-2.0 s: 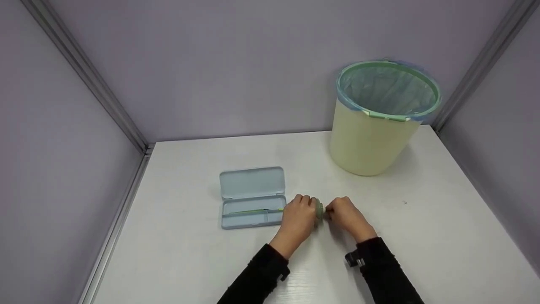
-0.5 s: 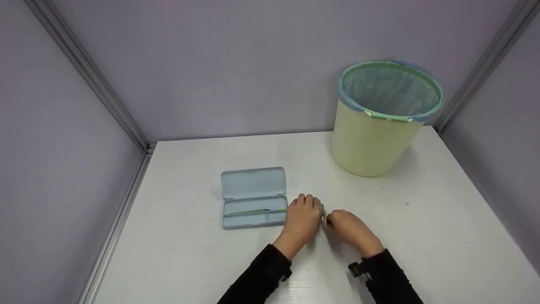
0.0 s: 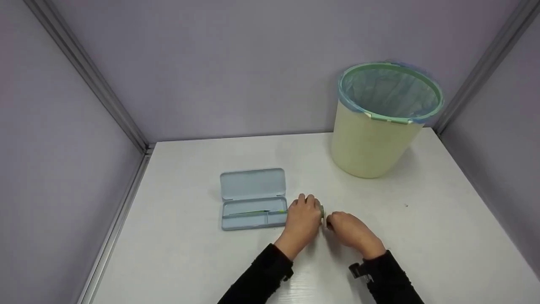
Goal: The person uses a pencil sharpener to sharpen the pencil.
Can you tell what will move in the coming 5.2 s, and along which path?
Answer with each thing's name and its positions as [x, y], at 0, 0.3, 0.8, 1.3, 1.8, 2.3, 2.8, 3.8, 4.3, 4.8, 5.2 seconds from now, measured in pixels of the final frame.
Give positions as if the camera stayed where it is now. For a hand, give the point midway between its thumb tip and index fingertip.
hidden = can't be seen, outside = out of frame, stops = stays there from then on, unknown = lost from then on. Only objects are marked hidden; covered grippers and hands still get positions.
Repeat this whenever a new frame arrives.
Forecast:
right hand: [330, 227] [330, 226] [330, 226] [331, 223] [331, 216] [331, 206] [328, 200] [325, 200] [327, 209] [330, 220] [331, 225]

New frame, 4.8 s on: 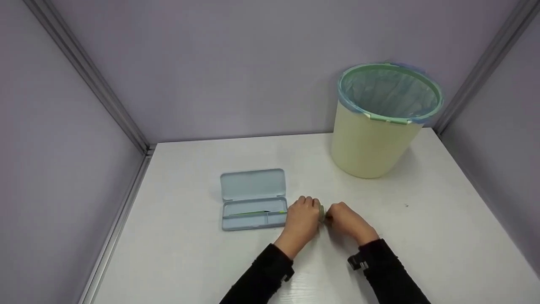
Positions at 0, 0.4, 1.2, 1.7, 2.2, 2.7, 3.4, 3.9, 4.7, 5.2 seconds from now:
right hand: [330, 220] [331, 225] [331, 227] [333, 222] [331, 219] [330, 208] [330, 207] [330, 203] [328, 204] [329, 212]

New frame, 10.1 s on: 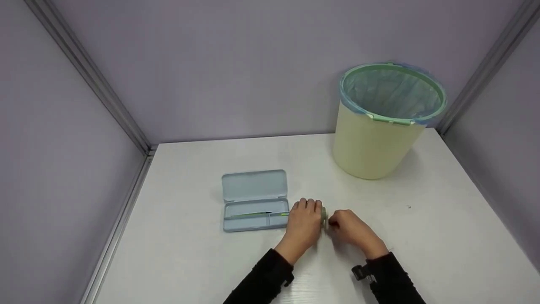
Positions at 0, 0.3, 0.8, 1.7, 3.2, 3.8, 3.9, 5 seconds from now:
right hand: [333, 227] [333, 228] [332, 223] [331, 207] [331, 224] [338, 226] [337, 226] [330, 202]

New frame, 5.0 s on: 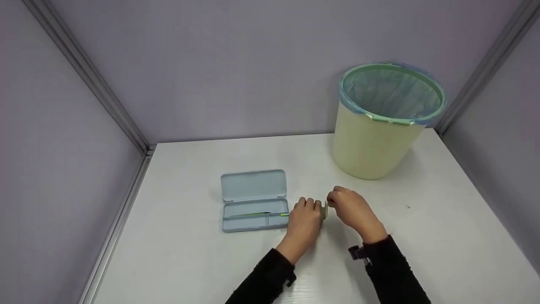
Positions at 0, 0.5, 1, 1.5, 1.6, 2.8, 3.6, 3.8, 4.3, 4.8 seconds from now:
right hand: [330, 202] [328, 200] [327, 199] [326, 204] [327, 206] [334, 227] [332, 207] [330, 204] [326, 201] [330, 214]

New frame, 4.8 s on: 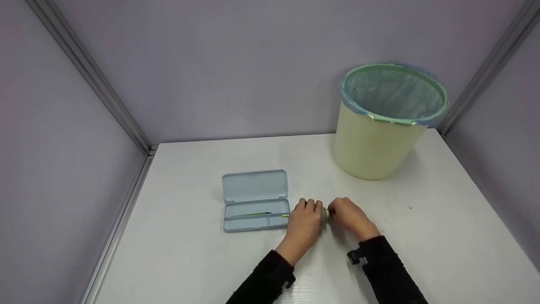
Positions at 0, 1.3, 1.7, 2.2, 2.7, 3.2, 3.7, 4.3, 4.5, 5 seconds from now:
left hand: [318, 207] [318, 208] [302, 210] [293, 212] [298, 212] [298, 213] [297, 212] [294, 213] [293, 214] [288, 214]
right hand: [332, 215] [330, 206] [310, 201] [300, 212] stops

